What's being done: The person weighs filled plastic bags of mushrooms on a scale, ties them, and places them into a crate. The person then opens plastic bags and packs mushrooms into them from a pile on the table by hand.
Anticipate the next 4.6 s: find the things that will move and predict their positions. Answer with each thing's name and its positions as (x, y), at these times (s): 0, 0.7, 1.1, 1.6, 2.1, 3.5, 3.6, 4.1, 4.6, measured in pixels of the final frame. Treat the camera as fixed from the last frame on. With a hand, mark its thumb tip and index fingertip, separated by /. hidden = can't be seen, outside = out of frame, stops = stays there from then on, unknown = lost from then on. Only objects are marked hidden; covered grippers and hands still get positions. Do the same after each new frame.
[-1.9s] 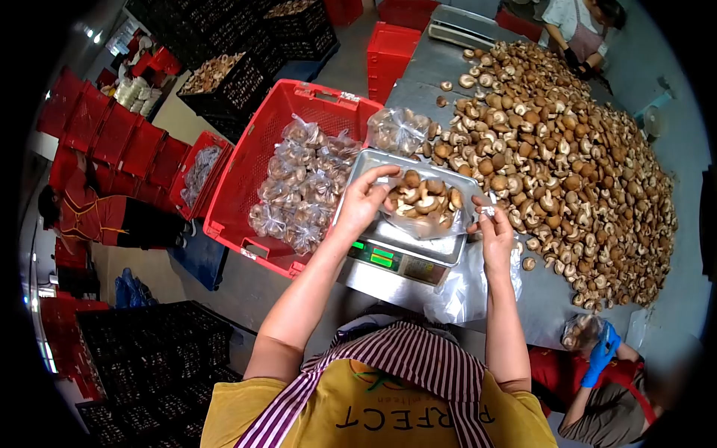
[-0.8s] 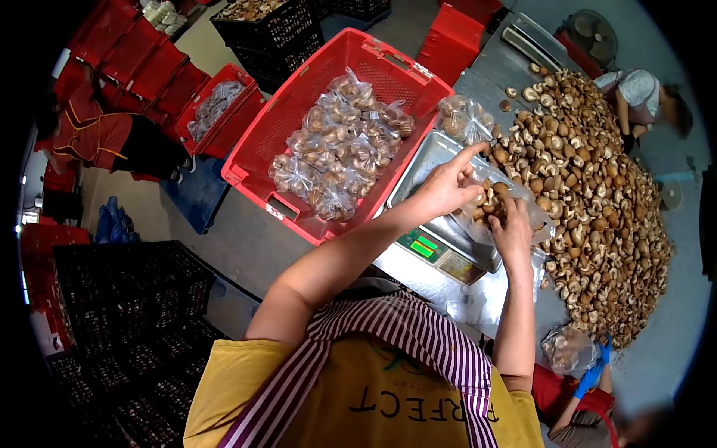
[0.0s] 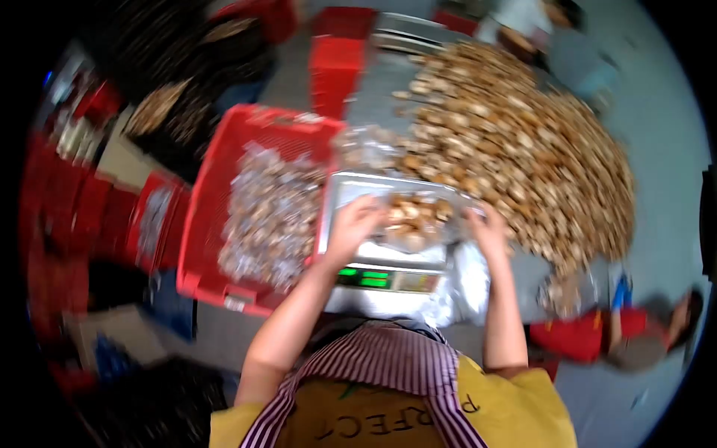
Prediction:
clear plastic bag of mushrooms: (417, 220) (431, 217) (431, 216) (432, 216) (422, 216) (403, 237) (408, 237) (404, 235) (344, 266)
round brown mushroom: hidden hidden (524, 193) (502, 192) hidden hidden hidden hidden hidden
left hand: (382, 210)/(387, 210) (379, 224)/(383, 208) (382, 222)/(383, 208) (393, 222)/(395, 204) (385, 221)/(388, 199) (379, 195)/(376, 200) (381, 192)/(384, 203) (372, 179)/(379, 175) (332, 235)/(343, 226)
right hand: (468, 212)/(474, 205) (514, 227)/(517, 224) (522, 196)/(535, 191) (515, 198)/(504, 195) (471, 221)/(488, 201) (417, 270)/(419, 269) (431, 249)/(424, 252) (419, 263)/(420, 256) (366, 256)/(360, 246)

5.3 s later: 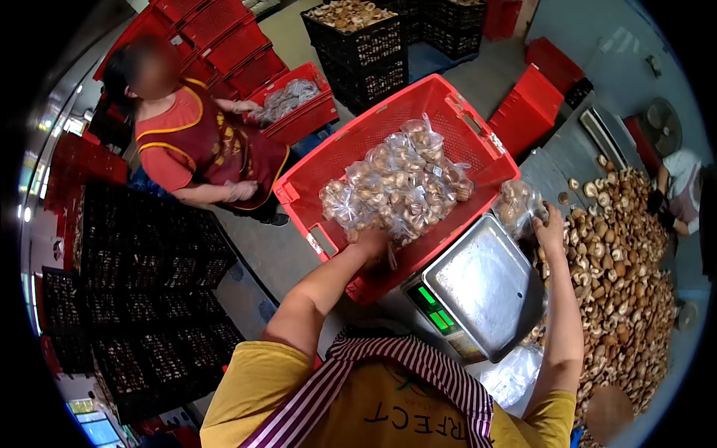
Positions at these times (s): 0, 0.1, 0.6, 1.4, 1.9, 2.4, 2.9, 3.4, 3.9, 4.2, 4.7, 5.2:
knotted clear bag of mushrooms: (519, 208) (517, 207) (535, 194) (388, 222) (395, 231) (385, 228) (380, 259) stops
clear plastic bag of mushrooms: (535, 444) (535, 444) (535, 444) (535, 444) (535, 444) (535, 444) (537, 445) (560, 440) (524, 302) (520, 299) (516, 295) (518, 303)
left hand: (384, 243)/(385, 241) (385, 245)/(386, 242) (443, 228)/(443, 199) (391, 198)/(401, 202) (408, 243)/(410, 234) (396, 236)/(404, 223) (445, 244)/(454, 230) (519, 343)/(531, 331) (490, 295)/(491, 262) (482, 289)/(479, 249) (492, 281)/(486, 249) (511, 284)/(504, 289)
right hand: (539, 218)/(545, 204) (531, 218)/(537, 204) (546, 194)/(548, 184) (527, 282)/(527, 269) (541, 344)/(543, 336) (546, 395)/(547, 390) outside (586, 443)/(584, 441) (564, 347)/(559, 344) (559, 359)/(571, 341) (516, 307)/(525, 297) (509, 303)/(519, 291)

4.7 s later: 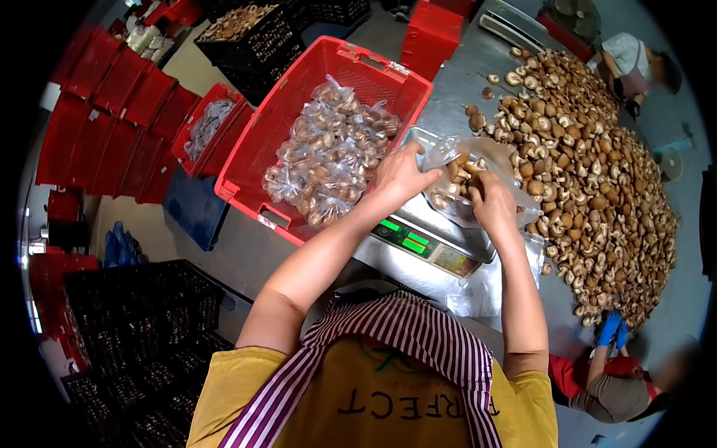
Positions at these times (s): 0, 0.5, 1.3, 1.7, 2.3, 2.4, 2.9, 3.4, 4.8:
large brown mushroom: hidden hidden hidden hidden (500, 180) (546, 194) (561, 275) hidden (554, 280)
left hand: (435, 174)/(416, 148) (449, 161)/(446, 170) (436, 162)/(434, 169) (445, 173)/(439, 181) (434, 185)/(433, 179) (427, 184)/(428, 175) (398, 188)/(399, 183) (429, 199)/(428, 180) (438, 196)/(440, 188)
right hand: (472, 188)/(476, 176) (466, 190)/(472, 176) (447, 204)/(453, 174) (452, 203)/(458, 179) (505, 189)/(511, 178) (552, 204)/(554, 190) (563, 276)/(558, 278) (550, 243)/(551, 236) (479, 199)/(489, 189)

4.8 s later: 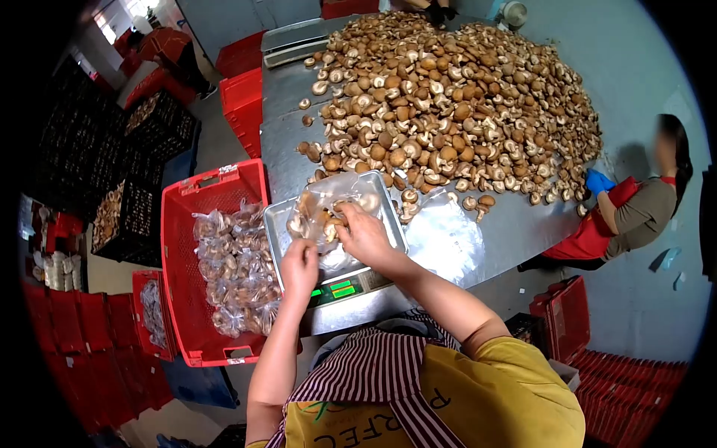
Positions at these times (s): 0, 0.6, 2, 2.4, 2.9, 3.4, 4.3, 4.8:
clear plastic bag of mushrooms: (334, 213) (327, 217) (306, 231) (320, 225) (306, 246) (323, 272) (322, 258) (311, 251)
left hand: (313, 250)/(309, 243) (279, 252)/(278, 248) (288, 246)/(279, 243) (289, 236)/(280, 226) (265, 231)/(257, 213) (320, 248)/(316, 238) (304, 223)/(302, 231) (290, 214)/(292, 220)
right hand: (338, 226)/(341, 210) (466, 188)/(462, 175) (318, 229)/(313, 199) (353, 218)/(358, 206) (360, 205)/(358, 209) (314, 217)/(314, 222) (333, 232)/(335, 232) (343, 265)/(341, 264)

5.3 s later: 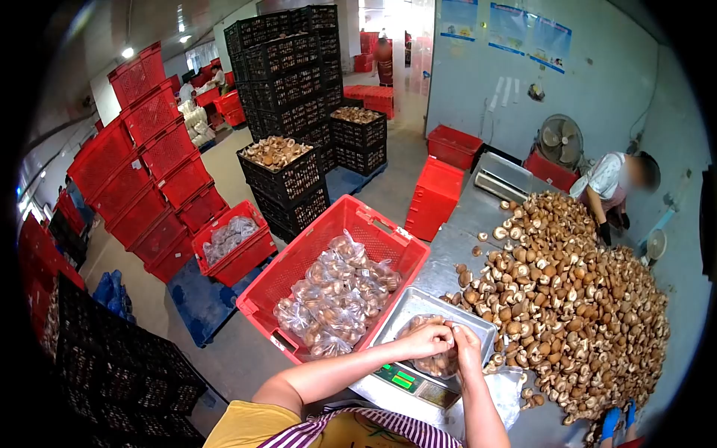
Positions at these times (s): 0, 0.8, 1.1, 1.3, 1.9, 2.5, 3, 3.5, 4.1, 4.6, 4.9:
clear plastic bag of mushrooms: (435, 348) (419, 349) (369, 301) (358, 300) (358, 304) (383, 314) hidden hidden hidden hidden hidden
thin empty plastic bag: hidden hidden hidden hidden (492, 403) (492, 404) (505, 399) (518, 403) (521, 402) (546, 400) (548, 396)
left hand: (448, 345)/(447, 346) (420, 335)/(426, 325) (352, 285)/(357, 281) (351, 281)/(349, 280) (363, 296)/(367, 286) (456, 423)/(467, 418) (457, 424)/(462, 418) (510, 399)/(509, 399) (514, 409)/(512, 407) (504, 403)/(503, 393) (539, 412)/(542, 399)
right hand: (456, 327)/(447, 326) (421, 336)/(421, 339) (479, 321)/(477, 315) (513, 346)/(513, 344) (492, 404)/(493, 409) (473, 408)/(477, 411) (515, 407)/(515, 411) (521, 402)/(521, 400) (522, 404)/(517, 405) (548, 404)/(544, 401) (546, 407)/(541, 405)

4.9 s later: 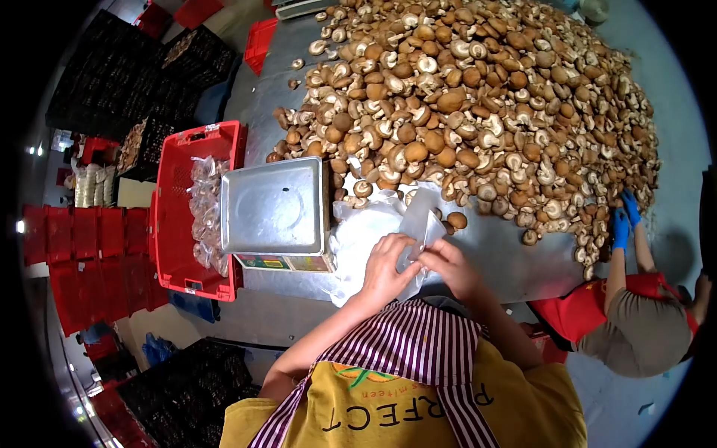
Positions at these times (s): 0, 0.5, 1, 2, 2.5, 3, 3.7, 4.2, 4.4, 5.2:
thin empty plastic bag: (418, 235) (418, 254) (424, 272) stops
handful of brown mushrooms: hidden hidden hidden (524, 203) (445, 236) (412, 260) (421, 255) (425, 248) (421, 247) (419, 262)
left hand: (419, 262)/(412, 241) (384, 262)/(380, 252) (421, 276)/(420, 271) (420, 276)/(423, 262) (442, 215)/(452, 221) (410, 265)/(420, 252) (427, 242)/(432, 236) (434, 236)/(436, 229) (430, 239)/(431, 229) (422, 236)/(431, 234)
right hand: (425, 253)/(417, 250) (440, 260)/(437, 260) (434, 265)/(428, 262) (518, 197)/(519, 200) (463, 229)/(463, 217) (463, 231)/(460, 214) (459, 214)/(459, 206) (461, 197)/(462, 181) (459, 201)/(458, 180) (447, 196)/(450, 189)

